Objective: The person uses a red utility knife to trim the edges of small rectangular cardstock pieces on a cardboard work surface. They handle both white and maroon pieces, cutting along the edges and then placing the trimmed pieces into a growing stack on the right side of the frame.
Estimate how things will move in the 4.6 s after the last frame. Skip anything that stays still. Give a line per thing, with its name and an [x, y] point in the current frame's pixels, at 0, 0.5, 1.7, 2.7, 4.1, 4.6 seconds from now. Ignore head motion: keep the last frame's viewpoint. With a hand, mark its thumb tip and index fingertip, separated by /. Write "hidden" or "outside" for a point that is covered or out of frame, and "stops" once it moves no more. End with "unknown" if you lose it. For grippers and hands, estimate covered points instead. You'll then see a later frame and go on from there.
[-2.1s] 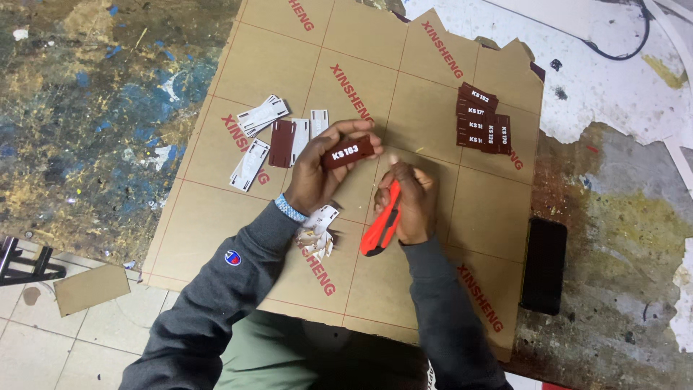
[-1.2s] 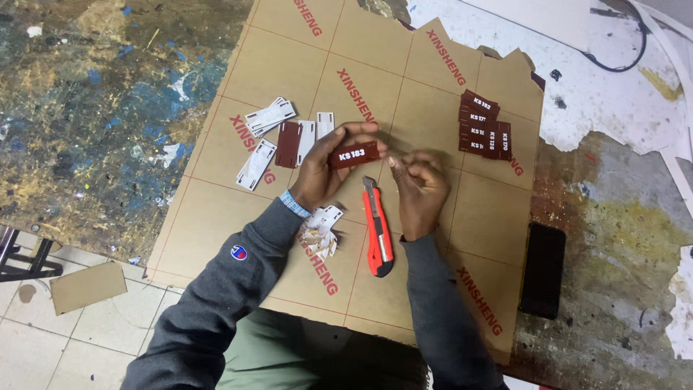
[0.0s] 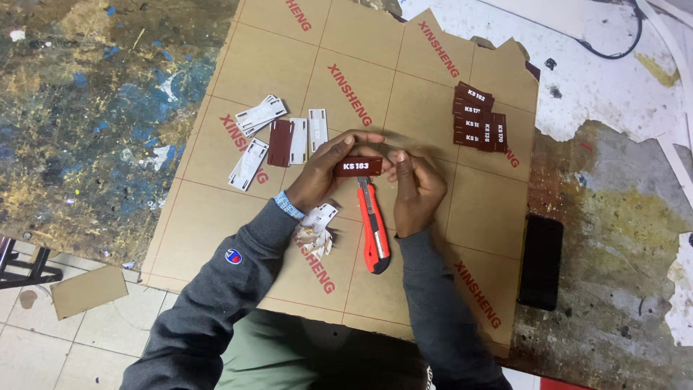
maroon card marked KS 183: [357, 167] [356, 168] [355, 169] [357, 170] [374, 149] [368, 151]
left hand: [352, 136]/[382, 135] [339, 128]/[382, 136] [334, 123]/[382, 136] [339, 129]/[386, 139] [358, 147]/[366, 129] [360, 152]/[363, 134]
right hand: [403, 152]/[391, 153] [373, 163]/[375, 153] [381, 159]/[374, 158] [372, 167]/[369, 157] [382, 161]/[393, 135] [374, 165]/[385, 142]

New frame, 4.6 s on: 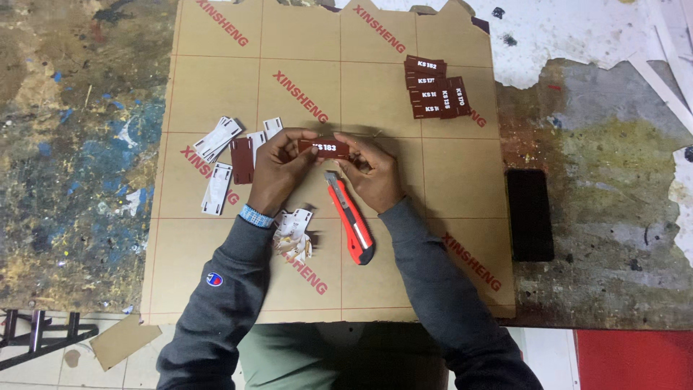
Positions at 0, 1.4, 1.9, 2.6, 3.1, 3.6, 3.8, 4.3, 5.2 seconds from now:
maroon card marked KS 183: [324, 147] [337, 151] [337, 152] [331, 148] [339, 143] [490, 94] [477, 98] [450, 97] [450, 97]
left hand: [316, 150]/[316, 132] [338, 170]/[337, 135] [339, 169]/[337, 136] [325, 158]/[323, 133] [320, 155]/[316, 131] [285, 128]/[299, 123] [262, 120]/[280, 113] [230, 113]/[249, 105] [238, 93]/[238, 80]
right hand: [334, 160]/[336, 134] [338, 152]/[345, 130] [339, 152]/[346, 131] [339, 158]/[342, 132] [353, 155]/[351, 130] [472, 111]/[495, 103] [461, 109]/[482, 102] [478, 115]/[485, 108] [455, 127]/[454, 119]

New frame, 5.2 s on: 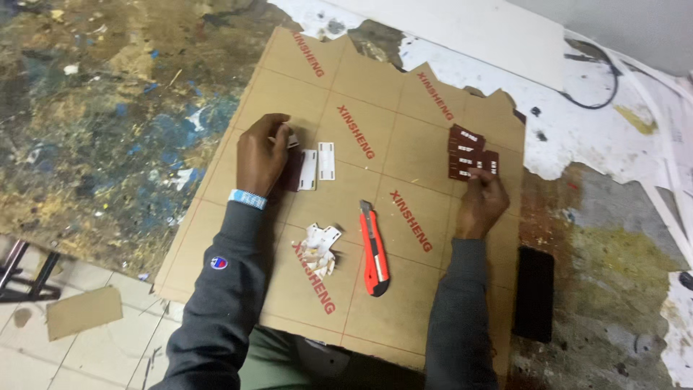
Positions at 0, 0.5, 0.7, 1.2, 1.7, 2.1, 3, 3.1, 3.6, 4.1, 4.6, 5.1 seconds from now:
red utility knife: [372, 247] [372, 247] [372, 247] [360, 240] [397, 205] [391, 197] [383, 218] [386, 221] [387, 227] stops
white slotted card: [326, 161] [326, 161] [303, 163] [314, 169] [313, 167] [308, 163] [326, 176] [324, 175] [326, 181] stops
left hand: [285, 127]/[288, 116] [322, 163]/[307, 141] [315, 182]/[296, 145] [310, 180]/[310, 158] [311, 167]/[313, 164] [313, 161]/[309, 150] [338, 179]/[340, 169] [336, 178]/[339, 169] [339, 184]/[341, 175] stops
right hand: [472, 177]/[471, 169] [393, 174]/[389, 176] [362, 199]/[389, 219] [343, 234]/[358, 234] [389, 193]/[385, 180] [385, 186]/[380, 169] [369, 182]/[361, 191] [368, 186]/[360, 195] [362, 194]/[357, 201] stops

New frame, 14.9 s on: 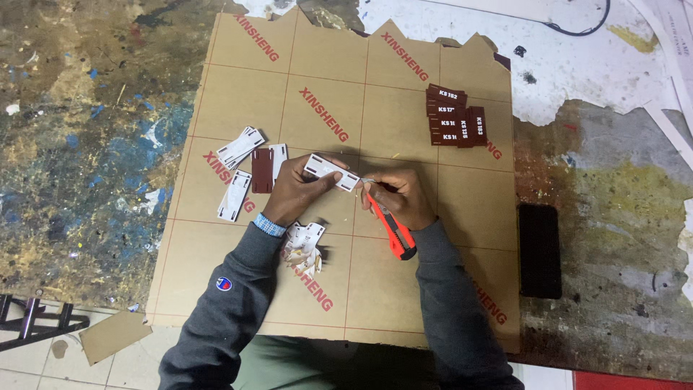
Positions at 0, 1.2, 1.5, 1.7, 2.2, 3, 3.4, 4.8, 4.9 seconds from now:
red utility knife: [391, 220] [392, 223] [392, 223] [392, 225] [388, 231] [386, 233] [383, 231] [376, 217] [376, 217]
white slotted card: [332, 172] [332, 174] [332, 176] [331, 177] [326, 183] [325, 187] [324, 183] [333, 171] [335, 173]
left hand: [341, 176]/[343, 166] [344, 179]/[346, 168] [345, 182]/[347, 172] [343, 182]/[346, 173] [338, 191]/[337, 185] [335, 193]/[331, 192] [333, 189]/[329, 188] [340, 169]/[346, 162] [342, 171]/[348, 159]
right hand: [365, 188]/[361, 200] [364, 191]/[365, 207] [362, 191]/[363, 208] [362, 192]/[360, 203] [355, 203]/[356, 217] [349, 208]/[356, 227] [347, 201]/[347, 220] [358, 172]/[365, 169] [358, 171]/[366, 168]

